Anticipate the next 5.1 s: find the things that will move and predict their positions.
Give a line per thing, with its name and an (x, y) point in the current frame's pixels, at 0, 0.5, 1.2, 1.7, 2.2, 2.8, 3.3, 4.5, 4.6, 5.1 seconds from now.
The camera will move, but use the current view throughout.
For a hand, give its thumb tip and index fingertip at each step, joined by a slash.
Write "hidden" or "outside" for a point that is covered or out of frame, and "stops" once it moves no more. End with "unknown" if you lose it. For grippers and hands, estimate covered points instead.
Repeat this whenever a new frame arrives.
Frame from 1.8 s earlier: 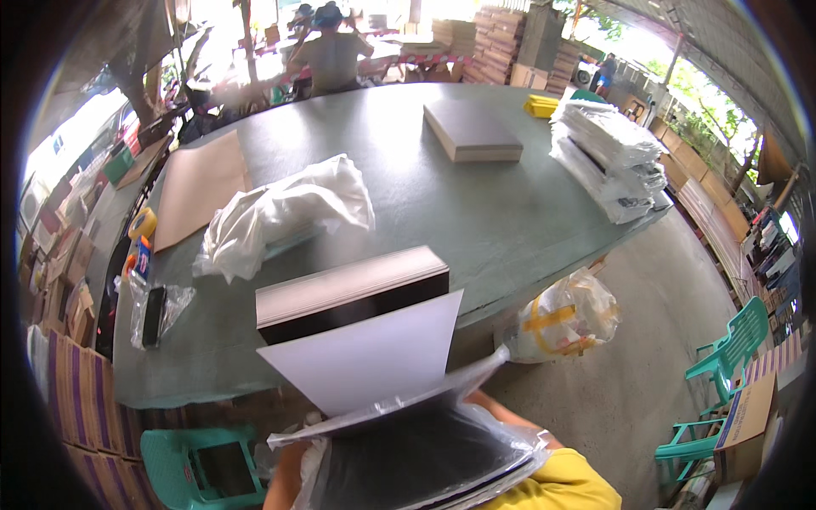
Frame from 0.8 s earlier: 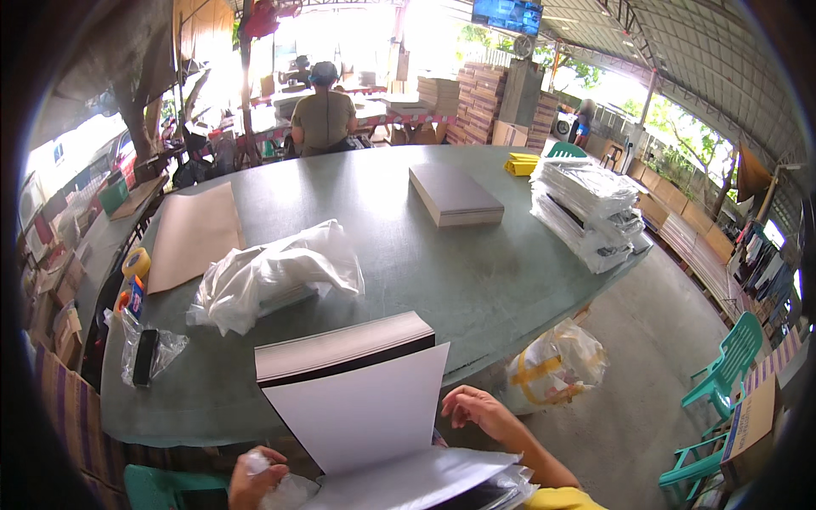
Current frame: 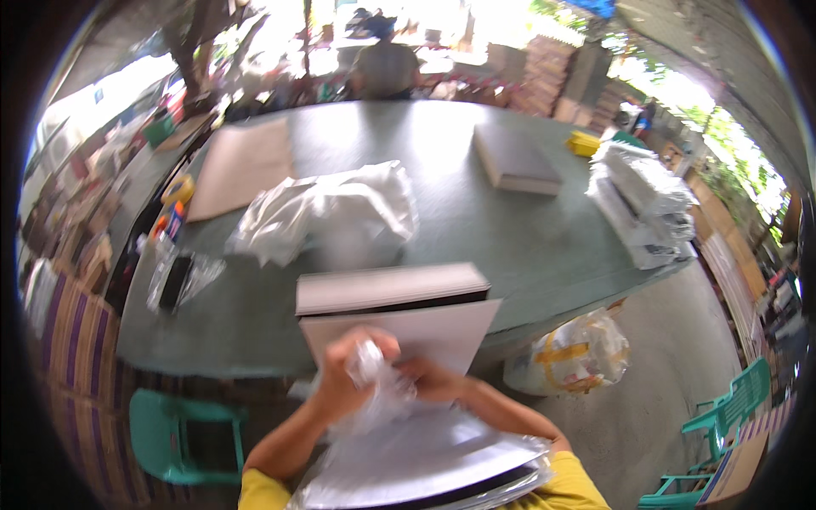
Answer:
clear plastic sleeve: (376, 395) (374, 360) (394, 370) (392, 371) (395, 388) (383, 388) (379, 357) (366, 415) (394, 423) (397, 420)
small crumpled white wad: (366, 357) (338, 362) hidden hidden (343, 384) (236, 350) (285, 348) (277, 411) (348, 454) (290, 410)
left hand: (377, 362)/(386, 349) (353, 379)/(357, 359) (356, 400)/(389, 363) (353, 410)/(379, 372) (370, 392)/(362, 383) (262, 341)/(258, 353) (302, 355)/(293, 348) (325, 444)/(344, 428) (345, 471)/(376, 456) (333, 441)/(334, 431)
right hand: (395, 394)/(387, 389) (432, 351)/(429, 343) (401, 375)/(404, 348) (422, 356)/(422, 358) (415, 360)/(412, 365) (424, 355)/(421, 363) (459, 336)/(439, 347) (407, 449)/(421, 437) (424, 443)/(433, 422) (447, 421)/(442, 413)

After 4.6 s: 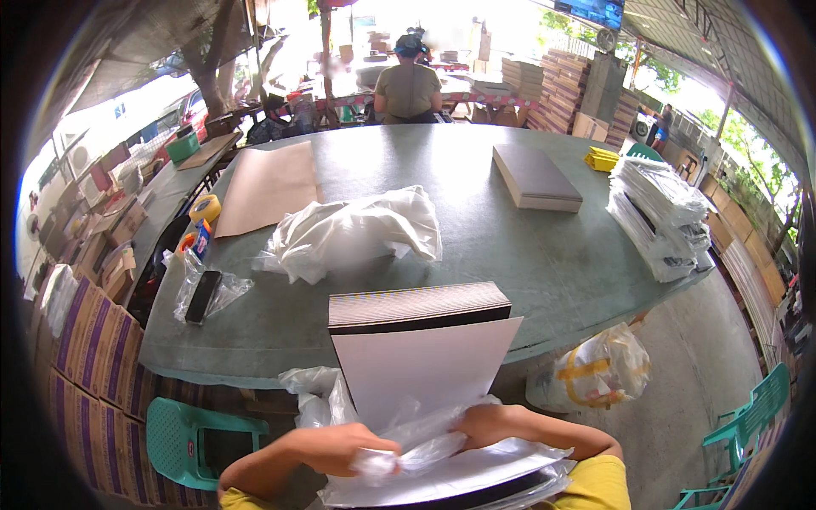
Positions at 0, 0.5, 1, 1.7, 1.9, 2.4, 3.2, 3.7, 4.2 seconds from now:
black and white board: (423, 367) (423, 367) (423, 367) (448, 412) (436, 428) (444, 470) (413, 485) stops
clear plastic sleeve: (418, 436) (416, 436) (337, 375) (461, 387) (439, 425) (444, 469) (413, 488) stops
clear plastic sleeve: hidden hidden hidden hidden hidden hidden hidden (312, 419) (370, 388)
small crumpled white wad: (374, 464) (319, 421) (263, 364) (283, 394) (332, 418) (349, 435) (335, 418) (396, 437) hidden
left hand: (369, 481)/(401, 466) (356, 453)/(357, 444) (281, 352)/(266, 340) (321, 420)/(332, 400) (341, 439)/(347, 431) (361, 446)/(362, 438) (351, 425)/(337, 428) (396, 452)/(400, 444) (368, 373)/(362, 341)
right hand: (447, 456)/(456, 437) (470, 436)/(465, 428) (516, 355)/(512, 335) (539, 385)/(524, 370) (497, 410)/(489, 408) (471, 426)/(470, 424) (501, 417)/(499, 417) (450, 449)/(443, 445) (428, 413)/(430, 411)

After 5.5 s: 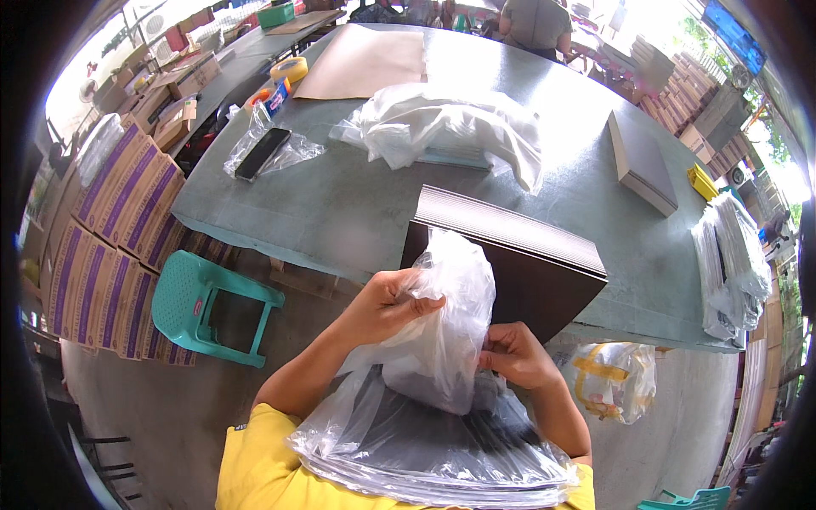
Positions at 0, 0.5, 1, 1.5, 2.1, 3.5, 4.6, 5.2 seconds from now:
clear plastic sleeve: (440, 325) (447, 342) (468, 334) (430, 342) (418, 325) (469, 333) (457, 323) (493, 352)
small crumpled white wad: hidden hidden (407, 284) (494, 335) (451, 280) (449, 316) (409, 297) (417, 320)
left hand: (437, 304)/(435, 297) (456, 354)/(457, 317) (410, 294)/(424, 261) (517, 361)/(509, 342) (486, 297)/(460, 283) (481, 340)/(468, 324) (420, 293)/(414, 288) (488, 381)/(494, 356)
right hand: (471, 362)/(464, 351) (494, 324)/(484, 319) (566, 339)/(566, 320) (536, 322)/(513, 320) (533, 331)/(532, 314) (510, 317)/(510, 328) (539, 319)/(532, 328) (549, 360)/(564, 316)

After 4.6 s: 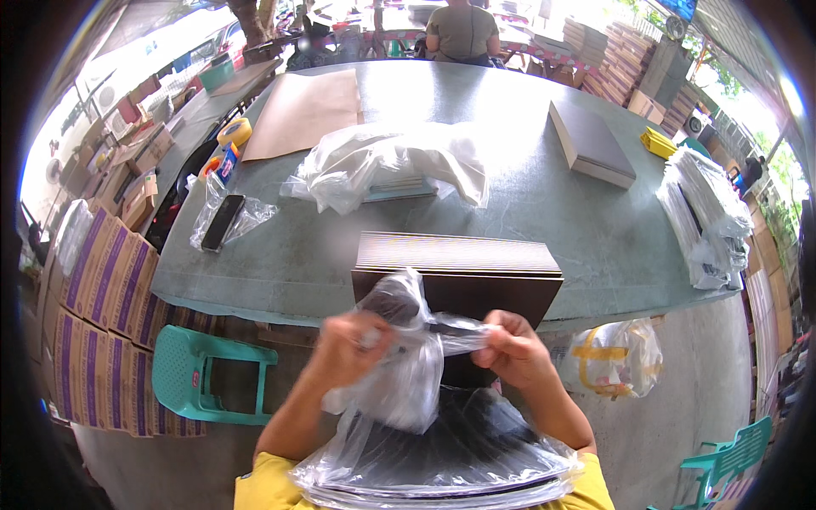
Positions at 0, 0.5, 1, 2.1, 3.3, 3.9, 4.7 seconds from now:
black and white board: (465, 303) (465, 303) (465, 303) (465, 303) (452, 397) (456, 424) (456, 424)
clear plastic sleeve: (405, 357) (426, 387) (490, 407) (484, 365) (453, 398) (456, 424) (456, 424)
small crumpled white wad: (371, 338) (378, 359) (386, 386) hidden hidden (336, 361) hidden
left hand: (380, 332)/(374, 329) (454, 403)/(456, 378) (401, 405)/(405, 397) (378, 411)/(369, 399) (359, 387)/(369, 382) (344, 375)/(345, 367) (458, 345)/(456, 329)
right hand: (496, 333)/(493, 342) (503, 374)/(509, 329) (487, 423)/(469, 424) (573, 315)/(578, 305) (506, 396)/(496, 391) (524, 365)/(516, 361) (462, 364)/(455, 358)

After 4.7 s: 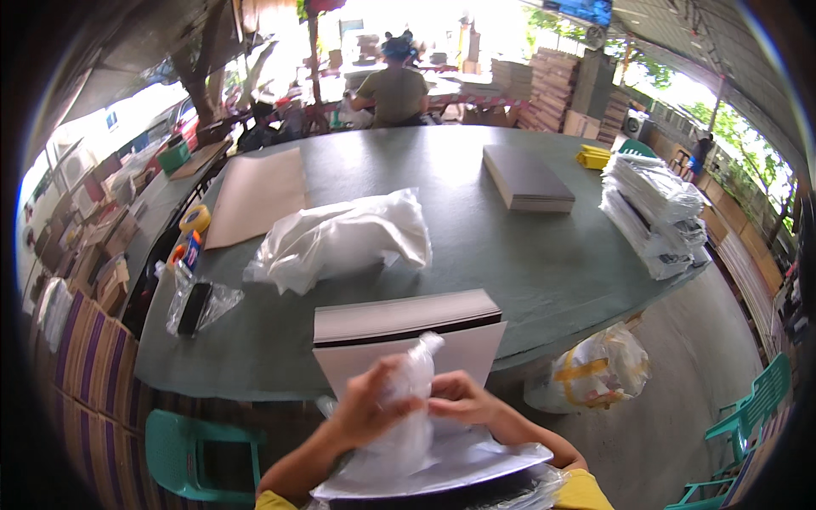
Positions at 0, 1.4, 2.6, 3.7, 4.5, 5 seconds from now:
clear plastic sleeve: (402, 408) (350, 376) (342, 424) (405, 418) (443, 430) (448, 376)
left hand: (419, 392)/(415, 379) (390, 406)/(382, 376) (313, 404)/(307, 408) (321, 426)/(310, 409) (378, 480)/(388, 462) (339, 429)/(333, 425)
right hand: (429, 408)/(423, 405) (411, 393)/(404, 397) (408, 397)/(406, 414) (461, 382)/(449, 412) (493, 408)/(486, 395) (524, 339)/(522, 326)

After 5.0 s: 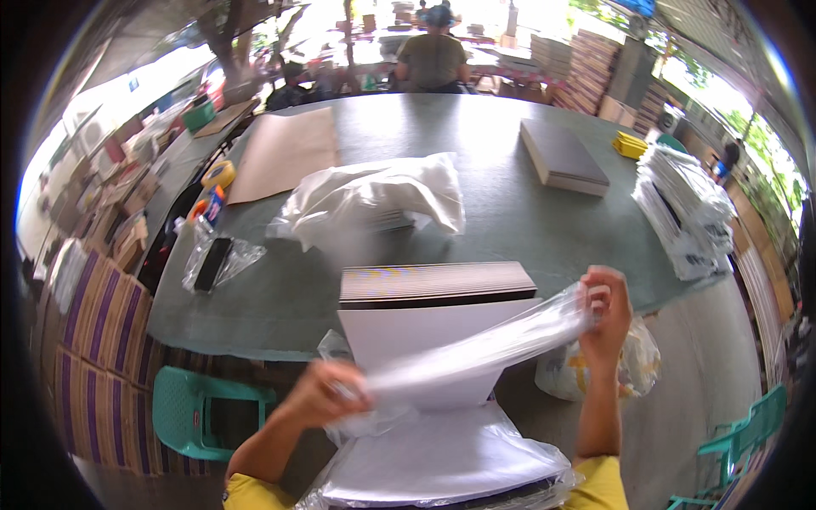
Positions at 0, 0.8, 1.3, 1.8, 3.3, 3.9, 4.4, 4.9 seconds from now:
black and white board: (440, 462) hidden hidden hidden hidden hidden (448, 420) (448, 476)
black and white board: (427, 347) (436, 391) (455, 470) (433, 442) (455, 466) (444, 397) (433, 355) (437, 430)
clear plastic sleeve: (440, 462) (440, 462) hidden hidden hidden hidden (447, 421) (448, 476)
clear plastic sleeve: (472, 351) (438, 385) (456, 453) (433, 442) (457, 472) (447, 396) (434, 355) (437, 430)
small crumpled white wad: hidden (319, 374) (316, 417) hidden hidden hidden hidden hidden
left hand: (350, 401)/(344, 396) (321, 392)/(345, 358) (325, 443)/(343, 426) (356, 438)/(351, 430) (376, 433)/(378, 426) (327, 381)/(331, 376) (350, 423)/(331, 352) (330, 431)/(335, 417)
right hand: (552, 317)/(552, 303) (531, 373)/(514, 369) (529, 430)/(521, 419) (484, 396)/(485, 393) (580, 459)/(568, 452) (565, 342)/(564, 349) (551, 325)/(547, 331) (562, 396)/(541, 409)

